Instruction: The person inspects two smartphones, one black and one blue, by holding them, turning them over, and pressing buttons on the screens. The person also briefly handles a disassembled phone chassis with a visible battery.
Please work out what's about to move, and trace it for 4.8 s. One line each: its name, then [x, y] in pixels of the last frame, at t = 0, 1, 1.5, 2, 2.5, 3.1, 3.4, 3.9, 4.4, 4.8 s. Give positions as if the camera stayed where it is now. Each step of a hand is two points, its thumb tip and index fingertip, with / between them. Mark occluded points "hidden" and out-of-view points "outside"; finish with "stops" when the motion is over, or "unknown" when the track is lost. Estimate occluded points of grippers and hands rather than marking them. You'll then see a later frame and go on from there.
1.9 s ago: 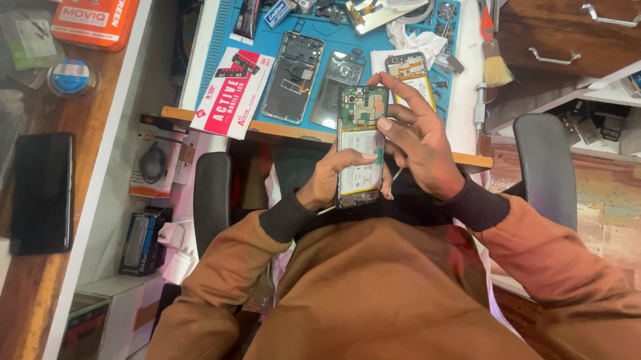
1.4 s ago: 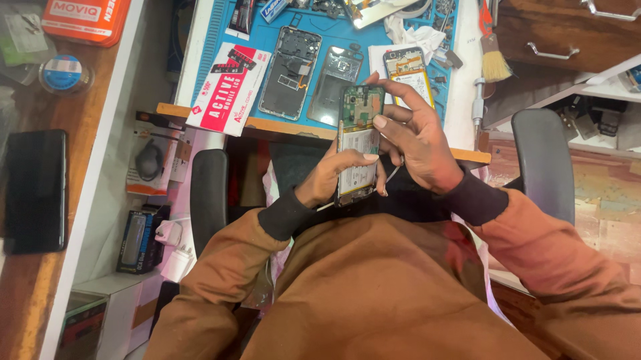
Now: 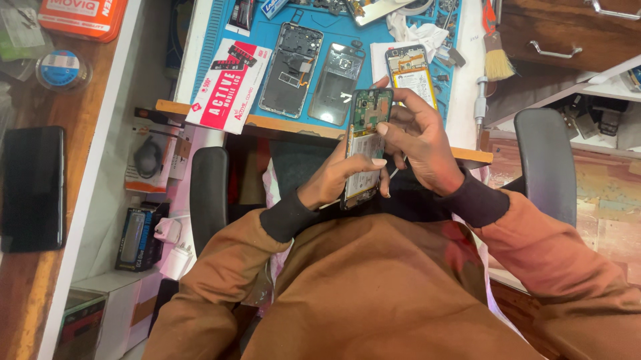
black smartphone with exposed back: [367, 147] [358, 136] [354, 129] [356, 127] stops
left hand: [374, 162]/[388, 109] [384, 171]/[333, 68] [381, 163]/[339, 64] [385, 162]/[345, 63] [383, 161]/[353, 69] stops
right hand: [382, 127]/[382, 99] [381, 136]/[366, 116] [373, 148]/[368, 115] [373, 147]/[371, 118] [376, 149]/[376, 126] stops

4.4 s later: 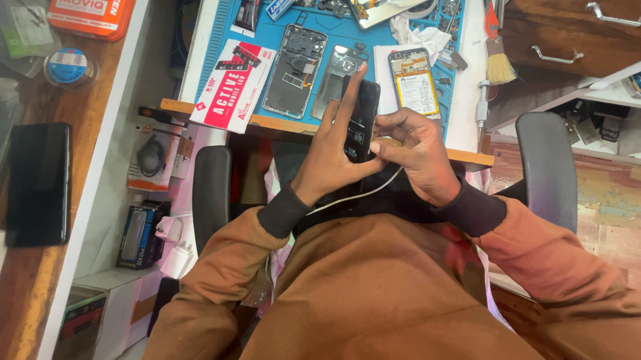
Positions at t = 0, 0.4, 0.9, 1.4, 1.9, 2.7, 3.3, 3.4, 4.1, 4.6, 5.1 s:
black smartphone with exposed back: [361, 128] [361, 127] [360, 128] [356, 125] [360, 120] [361, 120] [369, 121] [371, 121] [377, 111] stops
left hand: [382, 159]/[357, 67] [385, 158]/[358, 66] [384, 157]/[357, 66] [385, 154]/[348, 65] [385, 146]/[335, 60] [370, 123]/[331, 62] [348, 111]/[333, 75] [338, 104]/[340, 80] [342, 100]/[360, 86] stops
right hand: [375, 148]/[381, 127] [376, 147]/[380, 125] [375, 147]/[380, 124] [371, 135]/[361, 126] [385, 118]/[374, 141] [383, 117]/[364, 125] [390, 111]/[374, 112] [388, 111]/[373, 111] [394, 102]/[372, 96] [399, 98]/[372, 94] [403, 97]/[371, 97]

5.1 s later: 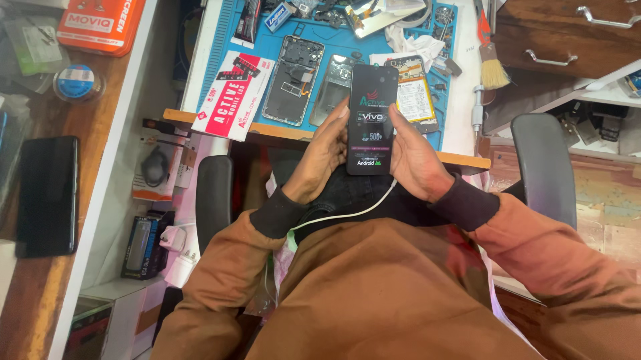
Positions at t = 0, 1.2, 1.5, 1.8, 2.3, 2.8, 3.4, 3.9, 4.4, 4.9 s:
left hand: [343, 113]/[355, 96] [344, 112]/[354, 95] [346, 114]/[354, 99] [347, 116]/[356, 107] [348, 118]/[356, 110] [352, 120]/[357, 111] [359, 126]/[356, 109] [359, 128]/[355, 112] [364, 132]/[352, 114] [365, 132]/[352, 114]
right hand: [397, 108]/[367, 108] [391, 112]/[366, 109] [388, 114]/[370, 110] [380, 119]/[362, 114] [378, 121]/[362, 115] [375, 123]/[359, 115] [372, 129]/[359, 117] [372, 131]/[360, 119] stops

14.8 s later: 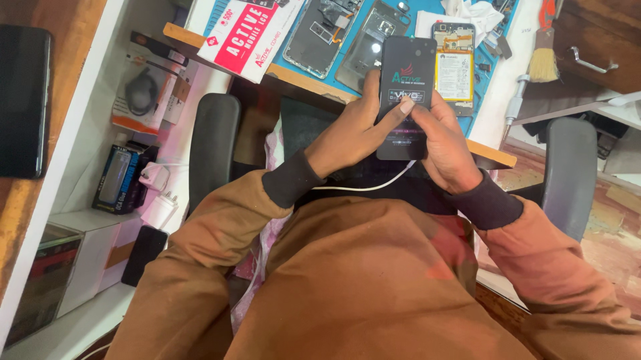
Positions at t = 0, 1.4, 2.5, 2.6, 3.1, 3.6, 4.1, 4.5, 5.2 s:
left hand: [408, 104]/[384, 67] [408, 106]/[382, 64] [406, 101]/[391, 79] [406, 100]/[393, 80] [411, 102]/[394, 81] [412, 104]/[394, 83] [419, 115]/[398, 76] [424, 122]/[401, 78] [423, 121]/[398, 80]

